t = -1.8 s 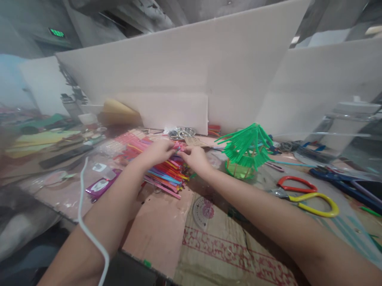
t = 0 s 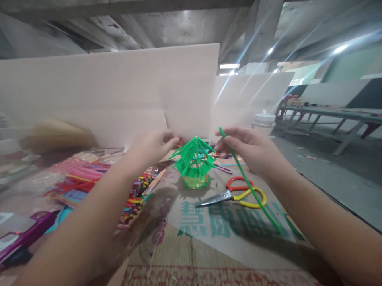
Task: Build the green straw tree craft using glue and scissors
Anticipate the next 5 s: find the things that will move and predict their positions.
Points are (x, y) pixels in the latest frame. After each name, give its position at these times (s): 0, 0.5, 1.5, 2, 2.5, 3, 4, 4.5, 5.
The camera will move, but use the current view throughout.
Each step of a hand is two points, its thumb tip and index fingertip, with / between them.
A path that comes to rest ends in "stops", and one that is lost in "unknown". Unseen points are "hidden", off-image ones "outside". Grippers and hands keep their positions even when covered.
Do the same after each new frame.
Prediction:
green tree-shaped craft: (196, 162) (196, 162) (194, 166) (190, 167) stops
long green pipe cleaner: (248, 182) (226, 186) (225, 209) (221, 210) (219, 213) (220, 214) (232, 208) (227, 201) (232, 202)
left hand: (180, 142)/(176, 147) (188, 145)/(190, 140) (194, 152)/(195, 137) (192, 153)/(194, 141) (193, 152)/(194, 142) (193, 152)/(193, 143) (191, 154)/(193, 140) (185, 143)/(185, 138) (190, 149)/(191, 141)
right hand: (222, 137)/(221, 137) (231, 114)/(232, 122) (202, 162)/(206, 159) (200, 166)/(201, 164) (197, 168)/(201, 166) (200, 170)/(198, 167) (214, 155)/(211, 148) (210, 154)/(207, 145) (209, 158)/(210, 153)

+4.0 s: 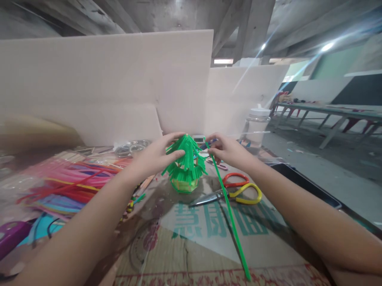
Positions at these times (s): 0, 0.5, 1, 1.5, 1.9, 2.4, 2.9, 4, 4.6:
long green pipe cleaner: (229, 208) (224, 202) (229, 202) (222, 205) stops
blue hot glue gun: (214, 144) (214, 144) (214, 144) (214, 144) (210, 141) (219, 115) (217, 134) (212, 136) (210, 139)
left hand: (185, 151)/(186, 136) (177, 140)/(178, 134) (184, 146)/(184, 138) (184, 144)/(184, 139) (182, 144)/(184, 139) (181, 145)/(185, 141) stops
right hand: (209, 152)/(205, 144) (204, 151)/(202, 141) (203, 155)/(205, 150) (220, 153)/(222, 150) (212, 147)/(214, 146) (223, 137)/(221, 142) (214, 151)/(218, 155) (215, 152)/(216, 153) (212, 156)/(214, 156)

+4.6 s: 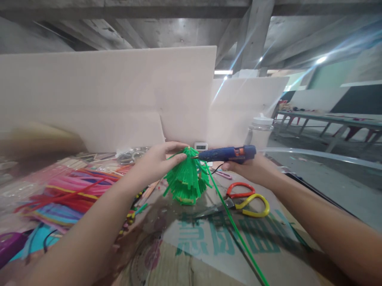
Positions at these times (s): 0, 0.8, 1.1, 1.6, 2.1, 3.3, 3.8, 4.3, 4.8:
right hand: (218, 165)/(219, 165) (220, 161)/(222, 162) (220, 164)/(220, 166) (217, 168)/(221, 167) (217, 164)/(221, 164) (216, 165)/(217, 162) (217, 168)/(217, 166) (218, 172)/(214, 163) (218, 175)/(209, 160)

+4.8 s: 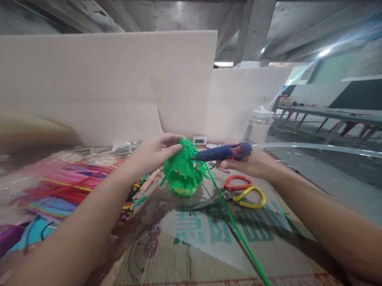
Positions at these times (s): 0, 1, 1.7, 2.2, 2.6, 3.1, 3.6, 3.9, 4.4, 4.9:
blue hot glue gun: (224, 153) (222, 156) (221, 160) (221, 157) (223, 152) (224, 156) (221, 161) (224, 156) (223, 152) (226, 148)
right hand: (217, 167)/(207, 153) (215, 169)/(210, 158) (215, 174)/(219, 167) (215, 170)/(217, 163) (214, 164)/(213, 158) (216, 168)/(208, 154) (216, 174)/(220, 167) (216, 168)/(215, 161) (214, 163)/(216, 158) (216, 158)/(222, 157)

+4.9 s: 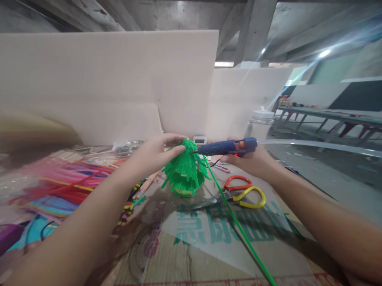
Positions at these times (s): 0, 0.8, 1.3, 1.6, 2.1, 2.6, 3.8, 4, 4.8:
green tree-shaped craft: (186, 168) (187, 168) (186, 167) (186, 165) (186, 165) (185, 163) (183, 163) stops
long green pipe cleaner: (232, 214) (232, 214) (232, 214) (232, 214) (232, 214) (232, 214) (240, 190) (230, 196) (218, 225)
blue hot glue gun: (229, 148) (233, 142) (235, 136) (224, 142) (212, 149) stops
left hand: (186, 147)/(189, 141) (188, 148)/(192, 143) (180, 150)/(184, 142) (179, 150)/(177, 144) (180, 154)/(176, 150) (173, 153)/(183, 143) (183, 152)/(182, 136) (178, 142)/(176, 130) (185, 135)/(188, 136)
right hand: (217, 158)/(222, 157) (217, 151)/(228, 152) (226, 140)/(225, 146) unknown

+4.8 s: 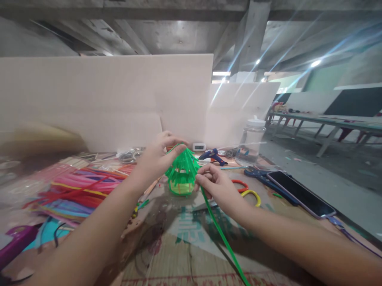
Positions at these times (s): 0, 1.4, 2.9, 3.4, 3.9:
long green pipe cleaner: (213, 218) (208, 210) (211, 216) stops
left hand: (185, 144)/(188, 144) (184, 148)/(183, 144) (184, 145)/(185, 147) (190, 153)/(187, 147) (185, 150)/(188, 148)
right hand: (194, 173)/(199, 176) (198, 173)/(202, 177) (189, 182)/(195, 184) stops

